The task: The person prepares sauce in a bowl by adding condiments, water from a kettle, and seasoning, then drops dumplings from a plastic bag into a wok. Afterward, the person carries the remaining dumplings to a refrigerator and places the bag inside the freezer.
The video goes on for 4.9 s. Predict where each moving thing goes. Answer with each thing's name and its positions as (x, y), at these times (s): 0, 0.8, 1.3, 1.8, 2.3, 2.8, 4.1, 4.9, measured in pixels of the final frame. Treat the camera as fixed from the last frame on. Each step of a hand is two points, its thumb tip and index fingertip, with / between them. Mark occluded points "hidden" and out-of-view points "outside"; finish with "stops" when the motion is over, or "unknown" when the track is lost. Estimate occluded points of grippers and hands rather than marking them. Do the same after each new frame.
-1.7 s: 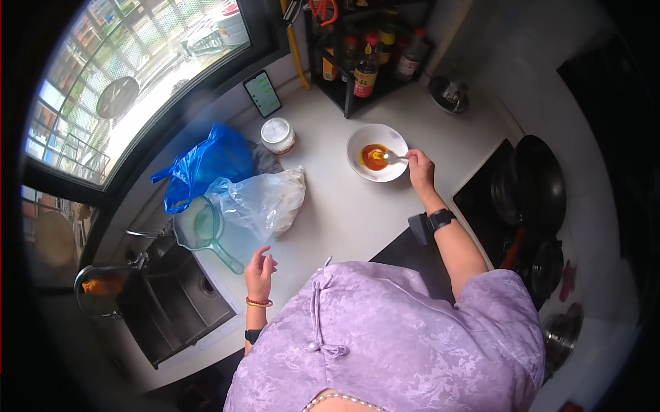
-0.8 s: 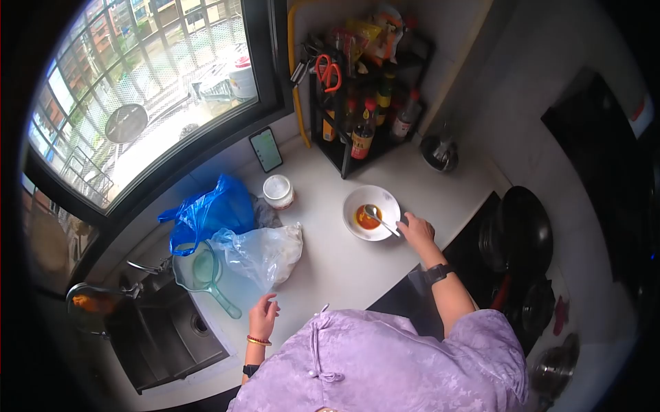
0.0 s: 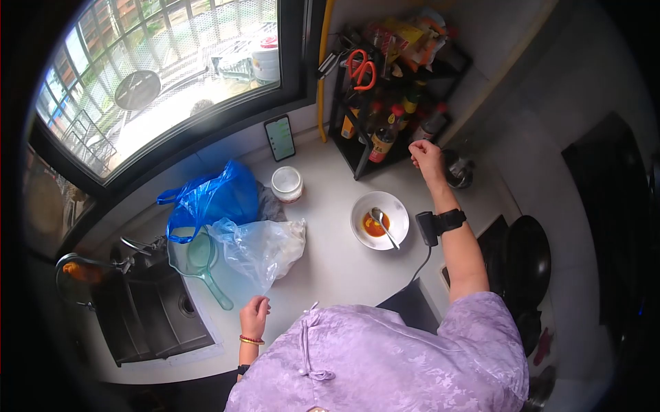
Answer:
spice grinder with red top: hidden hidden hidden (443, 44) (443, 44) (443, 44) (379, 204) (291, 333)
clear grinder cap: hidden hidden hidden hidden hidden hidden (393, 179) (319, 326)
left hand: (265, 301)/(267, 302) (267, 300)/(268, 301) (270, 297)/(271, 296) (274, 306)/(274, 305) (287, 300)/(286, 298) (291, 305)/(289, 303) (307, 261)/(311, 242) (278, 346)/(273, 328)
right hand: (411, 146)/(410, 149) (413, 147)/(414, 147) (396, 126)/(404, 119) (389, 163)/(395, 160) (395, 141)/(402, 132) (462, 45)/(480, 41) (406, 198)/(418, 165) (317, 329)/(312, 322)

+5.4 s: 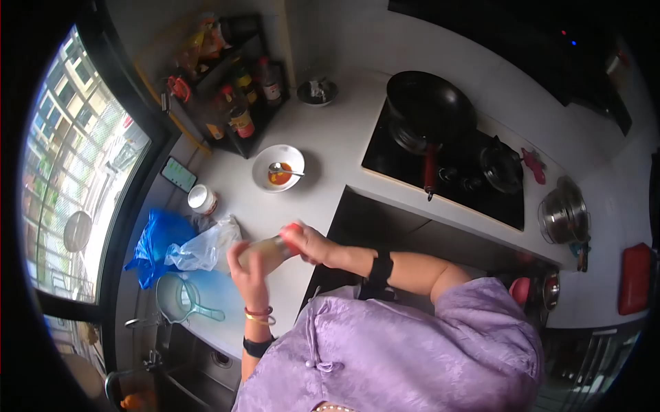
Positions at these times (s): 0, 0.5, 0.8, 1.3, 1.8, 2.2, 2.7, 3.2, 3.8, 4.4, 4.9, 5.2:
spice grinder with red top: (270, 251) (282, 240) (234, 156) (302, 122) (417, 72) (363, 112) (240, 285) (234, 280) stops
clear grinder cap: (297, 235) hidden hidden hidden (434, 53) (369, 86) (285, 195) (232, 280) stops
left hand: (252, 254)/(254, 247) (257, 230)/(277, 229) (219, 158)/(243, 148) (272, 121)/(302, 115) (388, 75)/(405, 78) (338, 123)/(360, 116) (239, 286)/(247, 284) (247, 303)/(249, 299) (297, 245)/(282, 232) (319, 267)/(330, 260) (313, 273)/(321, 264) (302, 297)/(312, 287)
right hand: (282, 241)/(284, 232) (280, 237)/(279, 204) (216, 148)/(223, 128) (301, 96)/(305, 84) (422, 50)/(415, 51) (361, 101)/(358, 80) (241, 294)/(222, 281) (244, 255)/(239, 243) (271, 213)/(269, 222) (279, 252)/(284, 259) (275, 249)/(279, 258) (289, 297)/(295, 302)

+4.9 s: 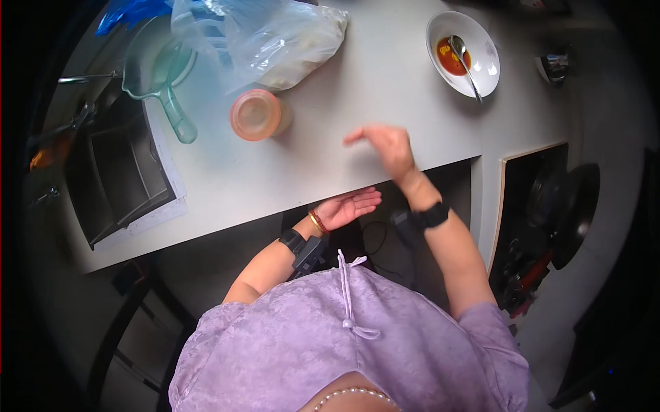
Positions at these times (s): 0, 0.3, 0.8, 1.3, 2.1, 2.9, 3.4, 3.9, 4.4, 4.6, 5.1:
spice grinder with red top: (260, 115) (260, 115) (260, 115) (260, 115) (260, 115) (260, 115) (260, 115) (260, 111) (426, 60) (532, 55) (533, 26)
clear grinder cap: (255, 114) (255, 114) (255, 114) (255, 114) (255, 114) (255, 114) (255, 114) (334, 83) (523, 59) hidden hidden
left hand: (355, 187)/(372, 188) (314, 198)/(335, 198) (318, 207)/(336, 210) (495, 48)/(493, 50) (493, 9)/(485, 21) (540, 45)/(535, 50) (269, 183)/(278, 174) (277, 138)/(262, 101) outside/(393, 25) (540, 33)/outside outside
right hand: (366, 137)/(352, 147) (305, 199)/(303, 207) (368, 186)/(346, 203) (558, 157)/(541, 135) (529, 38)/(528, 22) (536, 67)/(540, 62) (365, 118)/(362, 108) (261, 140)/(248, 100) (495, 71)/(511, 14) (550, 38)/(502, 42) (540, 29)/(519, 20)

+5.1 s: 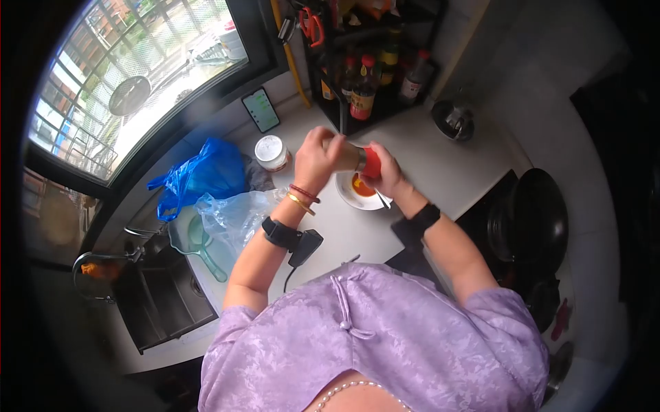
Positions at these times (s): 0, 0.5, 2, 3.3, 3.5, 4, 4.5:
spice grinder with red top: (355, 159) (353, 162) (357, 166) (329, 177) (332, 183) (333, 189) (329, 174)
clear grinder cap: hidden hidden hidden (360, 156) (344, 167) (347, 174) (340, 158)
left hand: (342, 143)/(336, 140) (335, 141)/(330, 140) (339, 145)/(339, 146) (306, 168)/(323, 169) (314, 173)/(335, 174) (314, 176)/(335, 180) (302, 170)/(324, 169)
right hand: (372, 146)/(363, 148) (368, 147)/(361, 154) (371, 148)/(363, 166) (357, 158)/(361, 146) (335, 182)/(339, 149) (336, 188)/(337, 154) (341, 170)/(349, 130)

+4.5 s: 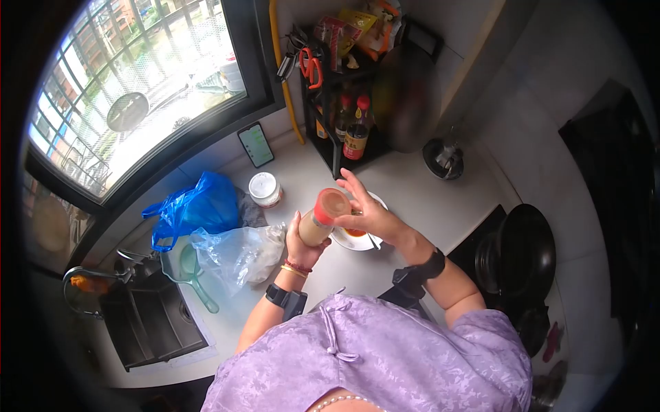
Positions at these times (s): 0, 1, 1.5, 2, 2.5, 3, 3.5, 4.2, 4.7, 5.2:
white bowl: (359, 229) (359, 229) (359, 229) (359, 229) (355, 224) (337, 275) (331, 266) stops
spice grinder with red top: (322, 217) (388, 133) (381, 125) stops
clear grinder cap: (333, 203) (390, 120) (385, 117) (385, 118) (385, 118) (385, 118) (385, 118) (385, 118) hidden hidden
clear plastic bag of dumplings: (242, 255) (242, 255) (242, 255) (242, 255) (242, 255) (242, 255) (242, 255) (245, 261) (247, 297) (246, 288)
left hand: (296, 212)/(318, 211) (296, 253)/(301, 253) (303, 247)/(307, 246) (306, 262)/(311, 263) (288, 297)/(295, 295) (246, 321)/(250, 324) (215, 285)/(217, 278) (233, 295)/(232, 293) (226, 318)/(225, 310) (235, 324)/(214, 284)
right hand: (335, 218)/(343, 177) (377, 131)/(392, 123) (375, 125)/(385, 119) (386, 194)/(384, 198) (376, 229)/(373, 225) (358, 284)/(357, 281) (361, 281)/(359, 278) (238, 290)/(241, 278) (273, 315)/(265, 310) (283, 316)/(283, 300)

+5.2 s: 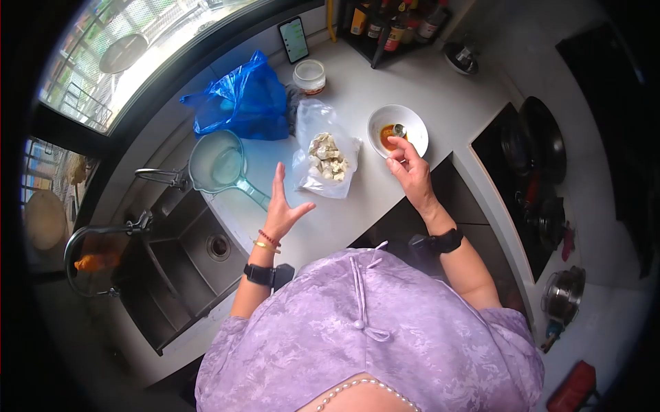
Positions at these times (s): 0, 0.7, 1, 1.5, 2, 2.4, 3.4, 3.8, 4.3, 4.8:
clear plastic bag of dumplings: (327, 154) (332, 178) (333, 165) (344, 188) (355, 200) (348, 195) (355, 186) (355, 188) (338, 189) (364, 187)
handful of dumplings: hidden hidden hidden hidden hidden hidden hidden (353, 187) (385, 182) (553, 142)
left hand: (315, 205)/(281, 165) (321, 185)/(319, 164) (305, 167)/(306, 158) (386, 201)/(388, 198) (424, 252)/(419, 248) (408, 248)/(404, 246) (338, 155)/(335, 155) (346, 162)/(343, 161) (324, 153)/(324, 157) (312, 161)/(314, 165)
right hand: (389, 163)/(389, 143) (369, 176)/(361, 163) (340, 188)/(328, 181) (364, 191)/(355, 181) (395, 213)/(382, 204) (384, 210)/(371, 204) (362, 174)/(352, 169) (354, 159)/(342, 159) (410, 160)/(384, 162) (567, 139)/(557, 131)

